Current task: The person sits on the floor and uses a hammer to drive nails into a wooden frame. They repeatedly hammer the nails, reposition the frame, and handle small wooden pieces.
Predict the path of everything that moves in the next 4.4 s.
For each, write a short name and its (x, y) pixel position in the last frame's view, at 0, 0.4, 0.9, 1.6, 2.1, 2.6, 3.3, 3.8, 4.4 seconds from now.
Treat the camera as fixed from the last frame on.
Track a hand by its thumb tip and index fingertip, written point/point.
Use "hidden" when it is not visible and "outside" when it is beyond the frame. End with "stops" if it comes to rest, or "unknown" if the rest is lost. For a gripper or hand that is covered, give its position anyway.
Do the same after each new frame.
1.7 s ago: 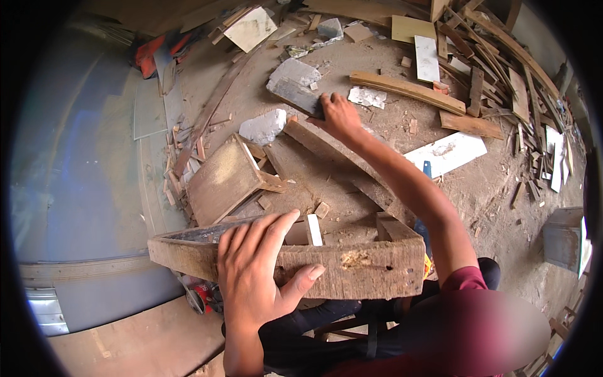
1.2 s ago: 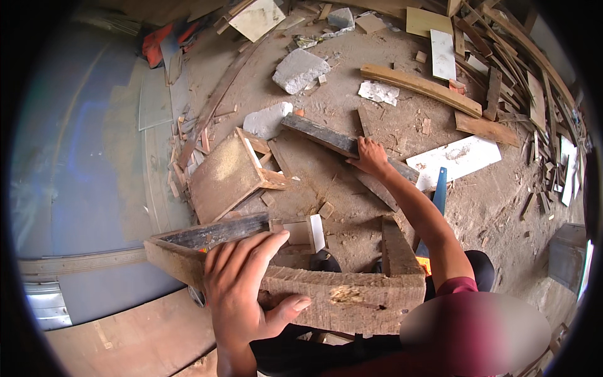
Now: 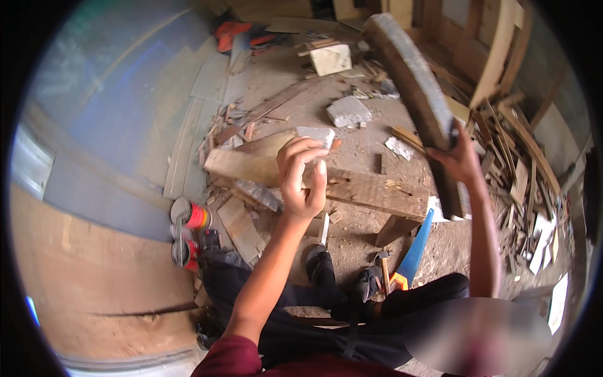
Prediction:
U-shaped wooden frame: (320, 181) (317, 166) (324, 147) (322, 167) (321, 178) (316, 153) (288, 114) (271, 110) (257, 137)
dark gray weathered beam: (429, 99) (300, 120) (288, 140) (283, 173) (276, 203) (372, 134) (465, 238) (414, 215) (395, 218)
brown wooden beam: (415, 113) (257, 179) (256, 184) (251, 223) (242, 256) (331, 181) (425, 248) (387, 219) (370, 222)
left hand: (331, 167)/(324, 152) (246, 202)/(264, 184) (249, 166)/(282, 156) (245, 187)/(281, 172) (258, 193)/(282, 174) (252, 189)/(277, 170) (261, 117)/(261, 122) (252, 107)/(252, 115) (255, 143)/(257, 146)
right hand: (431, 151)/(449, 117) (368, 181)/(364, 103) (347, 177)/(341, 104) (362, 213)/(371, 138) (362, 227)/(370, 168) (452, 245)/(498, 207) (414, 298)/(428, 282) (385, 278)/(393, 269) (373, 269)/(378, 263)

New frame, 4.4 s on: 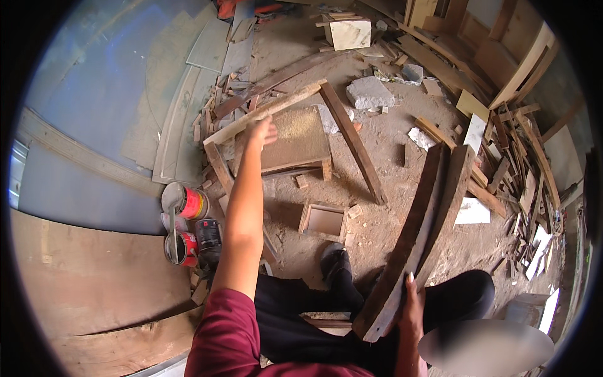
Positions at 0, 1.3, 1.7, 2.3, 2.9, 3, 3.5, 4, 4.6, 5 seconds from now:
dark gray weathered beam: (441, 231) (480, 311) (540, 200) (438, 210) (402, 184) (398, 185) (390, 176) stops
brown wooden beam: (413, 231) (300, 233) (276, 208) (374, 181) (362, 168) (361, 166) (355, 158) (362, 151) (356, 146) (354, 153)
yellowish wooden beam: (457, 149) (457, 149) (457, 149) (457, 149) (457, 149) (457, 149) (457, 149) (457, 149) (444, 144) (408, 162)
left hand: (268, 119)/(269, 123) (322, 286)/(321, 206) (268, 185)/(273, 139) (392, 169)/(368, 138) (375, 168)/(361, 148) (370, 167)/(358, 147) (361, 167)/(357, 152) (368, 158)/(364, 151) (368, 159)/(362, 151) (370, 171)/(365, 159)
right hand: (407, 278)/(407, 269) (430, 313)/(442, 277) (488, 204)/(510, 179) (422, 227)/(436, 224) (395, 202)/(412, 192) (392, 204)/(408, 192) (424, 184)/(434, 173) (449, 164)/(461, 149) (443, 162)/(454, 152) (397, 185)/(412, 177)

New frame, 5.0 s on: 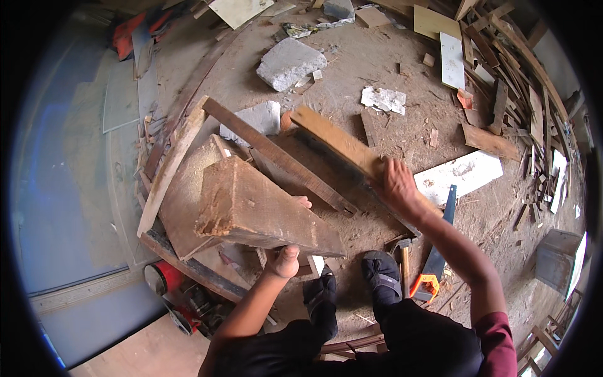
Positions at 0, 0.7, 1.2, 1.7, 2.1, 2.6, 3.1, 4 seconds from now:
dark gray weathered beam: (347, 172) (347, 172) (347, 172) (347, 172) (338, 182) (338, 184) (342, 184) hidden
brown wooden beam: (266, 213) (267, 213) (269, 206) (263, 210) (262, 212) (260, 213) (273, 205) outside
yellowish wooden beam: (367, 162) (359, 175) (361, 175) (359, 175) (359, 171) (357, 173) (361, 173) hidden
right hand: (368, 179)/(386, 158) (367, 197)/(377, 171) (364, 195)/(377, 171) (351, 192)/(360, 156) (351, 187)/(359, 152) stops

